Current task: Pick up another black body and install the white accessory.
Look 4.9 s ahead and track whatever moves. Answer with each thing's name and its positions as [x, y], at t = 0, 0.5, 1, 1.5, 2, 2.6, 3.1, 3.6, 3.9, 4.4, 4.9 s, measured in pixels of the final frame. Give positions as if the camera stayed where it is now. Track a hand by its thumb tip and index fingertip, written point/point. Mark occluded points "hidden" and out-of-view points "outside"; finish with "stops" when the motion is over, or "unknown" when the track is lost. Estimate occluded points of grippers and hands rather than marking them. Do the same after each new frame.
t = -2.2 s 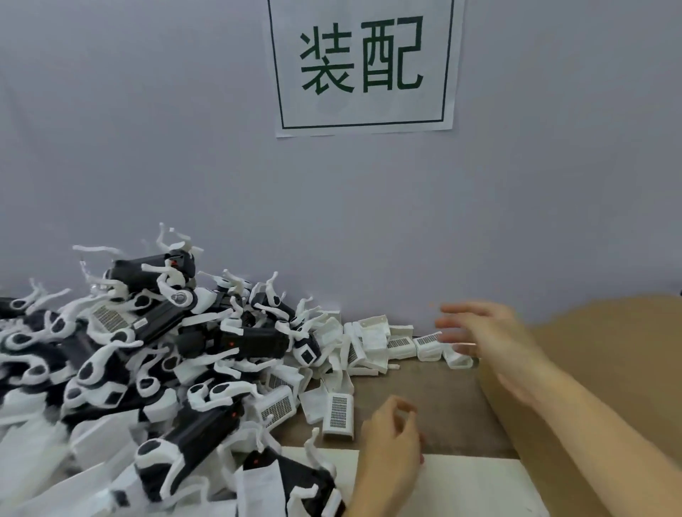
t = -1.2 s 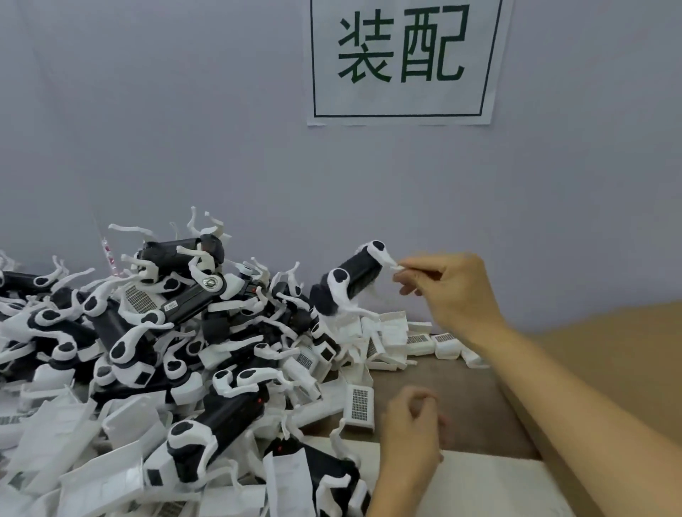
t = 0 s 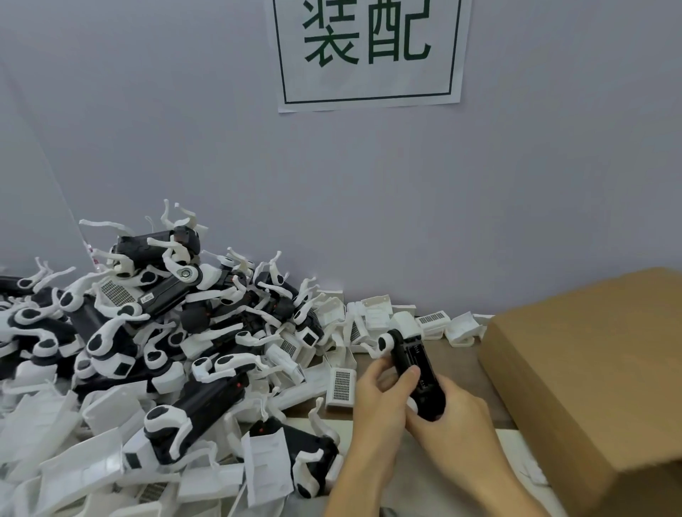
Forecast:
black robot dog body with white legs: [417, 370] [414, 371] [415, 367] [415, 366] [428, 371] [442, 381] [386, 361] [387, 369] stops
left hand: [417, 374]/[414, 359] [411, 366]/[418, 362] [411, 362]/[419, 359] [407, 363]/[414, 355] [418, 386]/[438, 359] [428, 401]/[451, 372] [375, 353]/[391, 353] [388, 347]/[399, 359] [363, 358]/[384, 355] [378, 357]/[386, 356] [381, 358]/[393, 358]
right hand: [397, 409]/[404, 391] [396, 408]/[403, 396] [396, 404]/[406, 396] [394, 401]/[401, 391] [426, 378]/[425, 345] [427, 357]/[444, 356] [434, 369]/[422, 356] [443, 352]/[407, 357] [445, 355]/[396, 358] [395, 395]/[387, 362] [397, 405]/[386, 365]

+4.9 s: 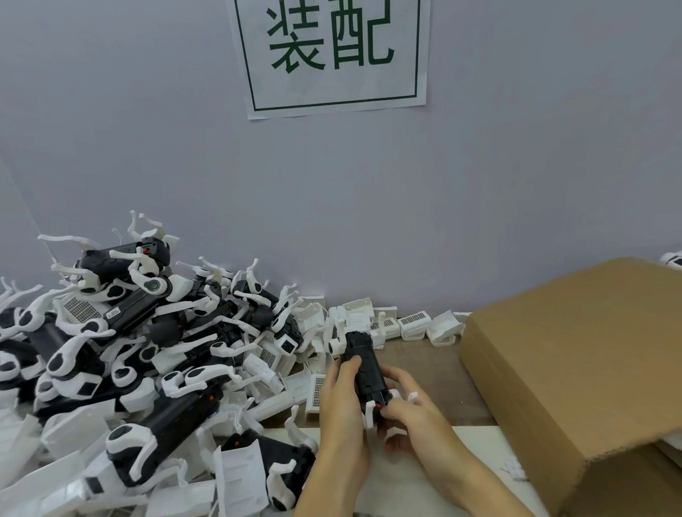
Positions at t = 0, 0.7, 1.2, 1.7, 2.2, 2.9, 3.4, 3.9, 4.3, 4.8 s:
black robot dog body with white legs: [365, 371] [371, 371] [371, 370] [369, 374] [369, 371] [386, 368] [382, 368] [295, 336] [286, 332] [306, 337]
white cover with grid pattern: [315, 393] [315, 393] [315, 393] [315, 393] [315, 393] [315, 393] [315, 393] [344, 389] [365, 385] [388, 382]
left hand: [359, 361]/[371, 361] [368, 362]/[381, 363] [367, 362]/[380, 359] [364, 363]/[378, 367] [363, 360]/[371, 352] [370, 354]/[380, 340] [375, 348]/[399, 358] [271, 330]/[273, 321] [260, 331]/[267, 317] [284, 335]/[285, 316]
right hand: [375, 408]/[363, 368] [382, 415]/[364, 372] [371, 398]/[364, 370] [379, 422]/[354, 382] [373, 408]/[360, 369] [385, 370]/[378, 370] [394, 371]/[382, 345] [390, 400]/[368, 378] [350, 394]/[310, 383] [390, 381]/[384, 392]

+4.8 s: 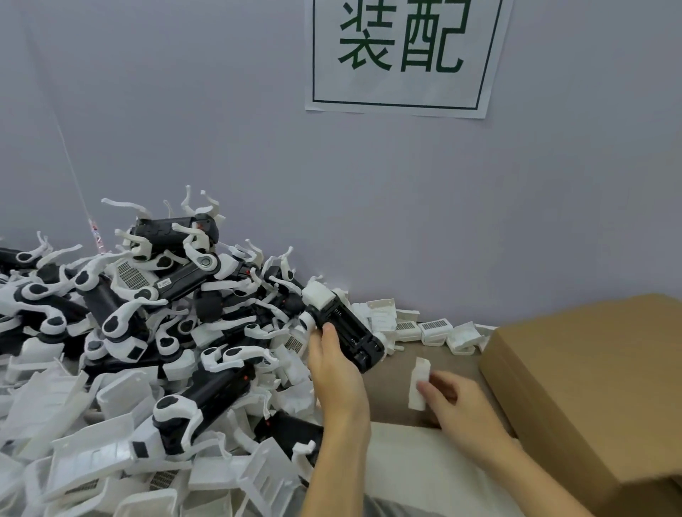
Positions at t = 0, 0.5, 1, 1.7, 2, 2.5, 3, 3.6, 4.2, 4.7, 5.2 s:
black robot dog body with white legs: [345, 330] [404, 366] [416, 376] [420, 375] [425, 379] [415, 376] [436, 390] [427, 380] [426, 371] [427, 370] [438, 362]
white cover with grid pattern: [420, 384] [461, 373] [460, 379] [450, 375] [444, 378] [427, 373] [451, 395] [440, 377] [438, 368] [440, 366] [451, 354]
left hand: [325, 326]/[326, 308] [391, 354]/[407, 344] [403, 362]/[419, 355] [406, 364]/[431, 354] [421, 360]/[437, 355] [415, 355]/[425, 352] [429, 364]/[443, 378] [427, 369]/[438, 373] [421, 369]/[429, 366] [431, 382]/[433, 369] [418, 352]/[437, 373]
right hand: [417, 383]/[410, 392] [451, 375]/[447, 359] [445, 370]/[441, 353] [423, 379]/[439, 345] [420, 378]/[432, 348] [421, 380]/[430, 357] [447, 365]/[422, 373] [435, 366]/[416, 380] [434, 368]/[421, 362] [436, 369]/[423, 364] [426, 372]/[446, 352]

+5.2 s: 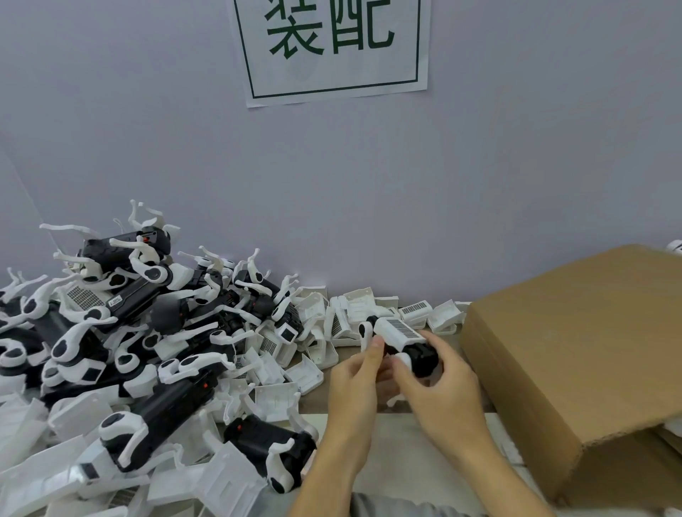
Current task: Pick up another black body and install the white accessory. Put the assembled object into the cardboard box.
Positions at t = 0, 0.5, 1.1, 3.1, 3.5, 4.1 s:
black robot dog body with white legs: [288, 323] [288, 323] [288, 323] hidden hidden [428, 374]
left hand: [381, 336]/[404, 356] [368, 331]/[364, 317] [352, 334]/[372, 338] unknown
right hand: [392, 356]/[408, 332] [433, 341]/[408, 353] [423, 350]/[409, 332] unknown

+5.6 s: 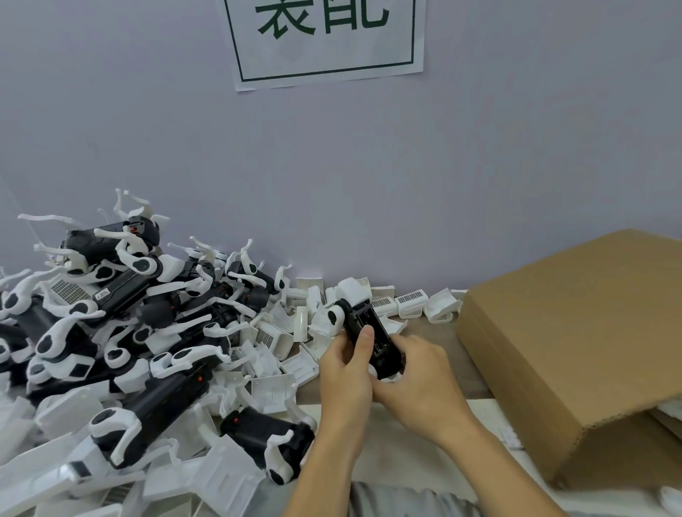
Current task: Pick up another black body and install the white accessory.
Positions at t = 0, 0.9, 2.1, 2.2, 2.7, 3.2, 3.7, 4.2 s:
black robot dog body with white legs: [370, 333] [407, 342] [345, 341] [347, 338] [350, 338] [357, 339] stops
left hand: [368, 326]/[378, 324] [388, 364]/[401, 341] [352, 321]/[357, 334] [348, 323]/[363, 335] [336, 325]/[371, 327] [341, 334]/[364, 326] [343, 334]/[363, 331] [343, 335]/[364, 333]
right hand: [357, 373]/[375, 369] [382, 336]/[405, 312] [417, 328]/[401, 318] [418, 329]/[400, 325] [386, 366]/[368, 355] [368, 359]/[355, 359] [369, 366]/[357, 369] [369, 363]/[358, 369]

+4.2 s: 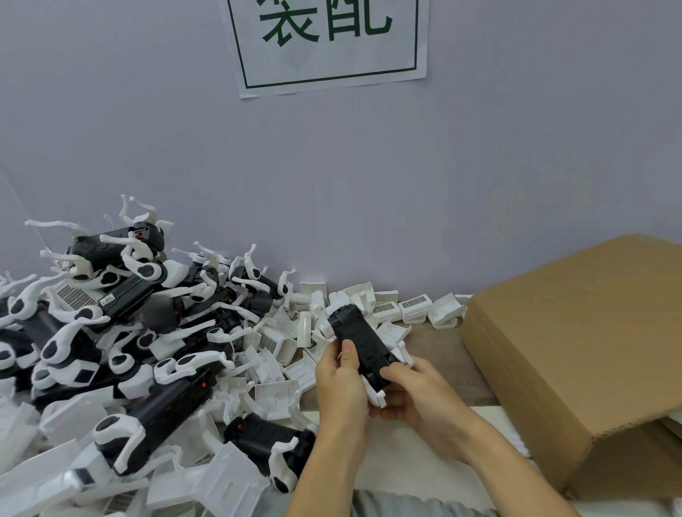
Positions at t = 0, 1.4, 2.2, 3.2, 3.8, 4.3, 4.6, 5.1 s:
black robot dog body with white legs: [362, 346] [364, 342] [346, 347] [374, 343] [388, 344] [389, 355] [388, 356] [383, 351]
white cover with grid pattern: hidden hidden [407, 375] [404, 341] [391, 340] [389, 357] [388, 359] [383, 351]
left hand: [347, 341]/[368, 339] [346, 337]/[366, 337] [351, 334]/[337, 341] [352, 334]/[374, 330] [382, 331]/[398, 336] [386, 331]/[397, 337] [380, 334]/[398, 344] [376, 346]/[392, 342]
right hand: [373, 369]/[363, 375] [376, 366]/[366, 374] [397, 380]/[399, 350] [383, 346]/[405, 314] [376, 334]/[382, 343] [388, 326]/[369, 344] [385, 328]/[373, 340] [385, 344]/[370, 342]

